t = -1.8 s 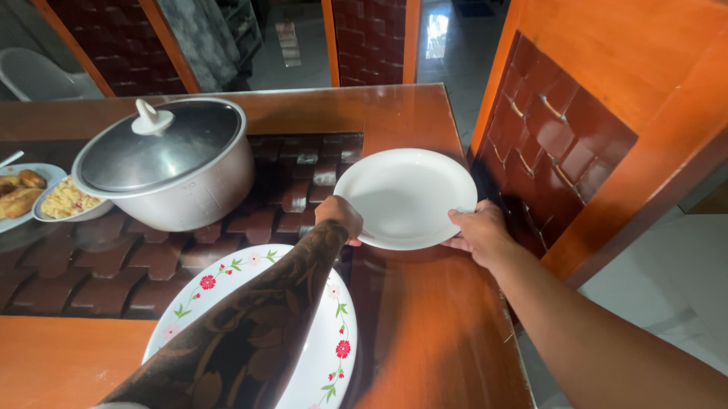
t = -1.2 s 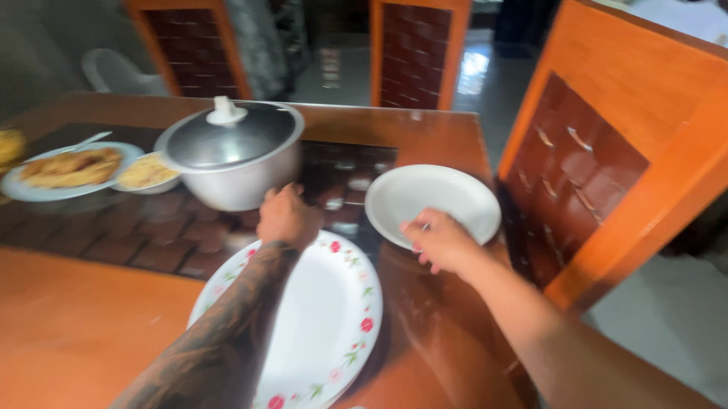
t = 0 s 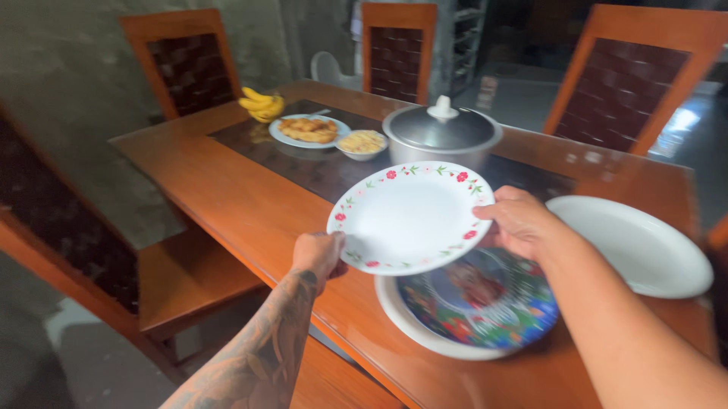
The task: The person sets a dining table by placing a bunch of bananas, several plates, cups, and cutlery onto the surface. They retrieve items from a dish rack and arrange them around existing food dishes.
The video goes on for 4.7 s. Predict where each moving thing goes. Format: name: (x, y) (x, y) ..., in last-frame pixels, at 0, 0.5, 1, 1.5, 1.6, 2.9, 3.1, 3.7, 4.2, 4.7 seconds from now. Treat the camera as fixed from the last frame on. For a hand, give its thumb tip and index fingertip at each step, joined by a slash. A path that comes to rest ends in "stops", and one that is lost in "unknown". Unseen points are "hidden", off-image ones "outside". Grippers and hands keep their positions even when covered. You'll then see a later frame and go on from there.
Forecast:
white plate with floral rim: (409, 217) (272, 188) (239, 171) (221, 163) (221, 164) (255, 173) stops
blue nutcracker holiday plate: (478, 290) hidden hidden hidden hidden (476, 289) (482, 293) (360, 226) (343, 224) (345, 223)
left hand: (341, 234)/(346, 243) (245, 224)/(255, 229) (242, 210)/(217, 202) (227, 203)/(211, 188) (227, 203)/(211, 188) (387, 269)/(381, 272) (388, 287)/(382, 290) (308, 271)/(309, 265) (311, 253)/(304, 260) (309, 250)/(288, 259)
right hand: (474, 209)/(472, 204) (311, 193)/(309, 189) (270, 181)/(271, 180) (252, 184)/(252, 182) (251, 186)/(251, 182) (496, 239)/(491, 225) (501, 235)/(493, 232) (402, 211)/(395, 208) (396, 220)/(394, 221) (397, 224)/(409, 221)

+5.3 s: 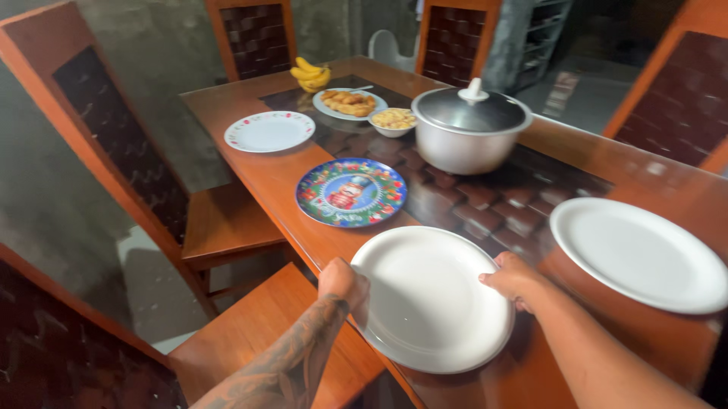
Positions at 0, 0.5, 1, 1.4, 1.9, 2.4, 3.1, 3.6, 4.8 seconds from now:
plain cream-white plate: (430, 298) (542, 293) outside hidden outside outside outside outside (576, 44)
white plate with floral rim: hidden (506, 371) outside outside outside outside outside outside (598, 64)
left hand: (361, 280)/(350, 276) (445, 237)/(441, 238) outside unknown
right hand: (479, 277)/(488, 269) (644, 279)/(650, 272) unknown

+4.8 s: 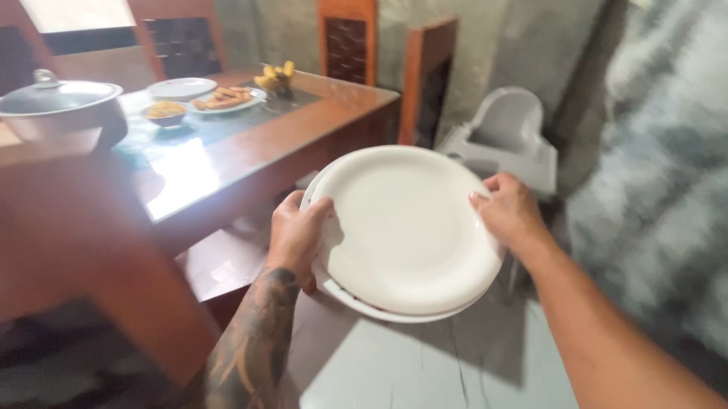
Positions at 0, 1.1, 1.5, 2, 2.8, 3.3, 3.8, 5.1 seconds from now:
plain cream-white plate: (407, 228) (258, 126) (270, 126) (266, 138) (261, 120) stops
white plate with floral rim: (387, 315) (271, 176) (215, 154) (165, 151) (159, 147) (127, 192) (134, 196) (132, 175)
left hand: (331, 206)/(328, 195) (212, 123)/(202, 127) (167, 135)/(164, 141) (118, 139)/(115, 149) (101, 144)/(103, 153) (61, 196)/(54, 207) (74, 198)/(58, 206) (153, 188)/(129, 207)
right hand: (471, 194)/(484, 187) (281, 96)/(285, 99) (298, 108)/(301, 111) (289, 118)/(294, 121) (192, 100)/(196, 113) (168, 151)/(171, 156) (170, 159)/(171, 162) (262, 130)/(258, 123)

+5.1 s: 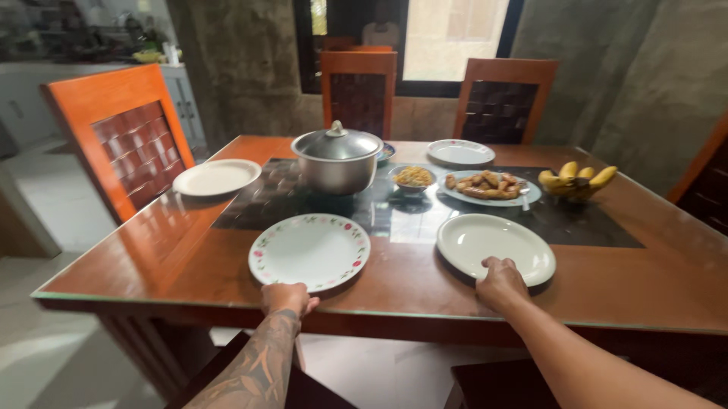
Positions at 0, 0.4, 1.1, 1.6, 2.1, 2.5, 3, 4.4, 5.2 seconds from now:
left hand: (301, 284)/(276, 287) (292, 283)/(272, 283) (316, 324)/(320, 323) outside outside outside outside (17, 53)/(26, 59) (39, 45)/(47, 50)
right hand: (482, 275)/(487, 259) (485, 296)/(489, 280) (448, 327)/(445, 321) outside outside outside outside (20, 59)/(20, 60) (42, 48)/(42, 53)

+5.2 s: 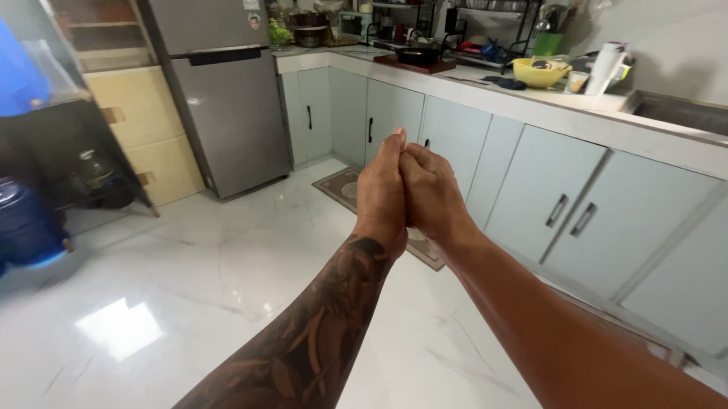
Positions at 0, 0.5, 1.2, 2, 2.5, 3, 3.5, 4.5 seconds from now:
left hand: (394, 134)/(412, 146) (386, 46)/(401, 53) (363, 27)/(370, 31) (374, 17)/(380, 20) (397, 22)/(402, 25) (449, 28)/(453, 32) (505, 35)/(510, 37) (554, 57)/(556, 51)
right hand: (398, 150)/(388, 175) (387, 58)/(389, 63) (365, 31)/(365, 36) (372, 20)/(373, 21) (394, 26)/(395, 27) (445, 30)/(445, 32) (498, 39)/(501, 39) (557, 42)/(556, 42)

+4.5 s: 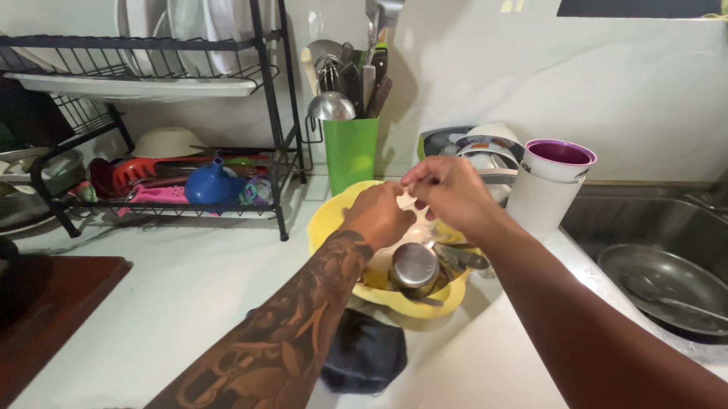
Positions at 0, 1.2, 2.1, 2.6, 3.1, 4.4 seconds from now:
clear flared drinking glass: (407, 204) (409, 143) (398, 139) (401, 151) (447, 179) (505, 158)
frosted plastic cup: (487, 165) (481, 155) (457, 144) (445, 146) (479, 176) (532, 155)
left hand: (410, 216)/(397, 189) (412, 152)/(403, 172) (400, 155)/(394, 155) (409, 156)/(419, 154) (462, 187)/(464, 175) (518, 175)/(503, 143)
right hand: (411, 188)/(405, 184) (431, 166)/(447, 170) (443, 137)/(464, 110) (472, 166)/(457, 166) (488, 197)/(479, 193) (583, 149)/(607, 131)

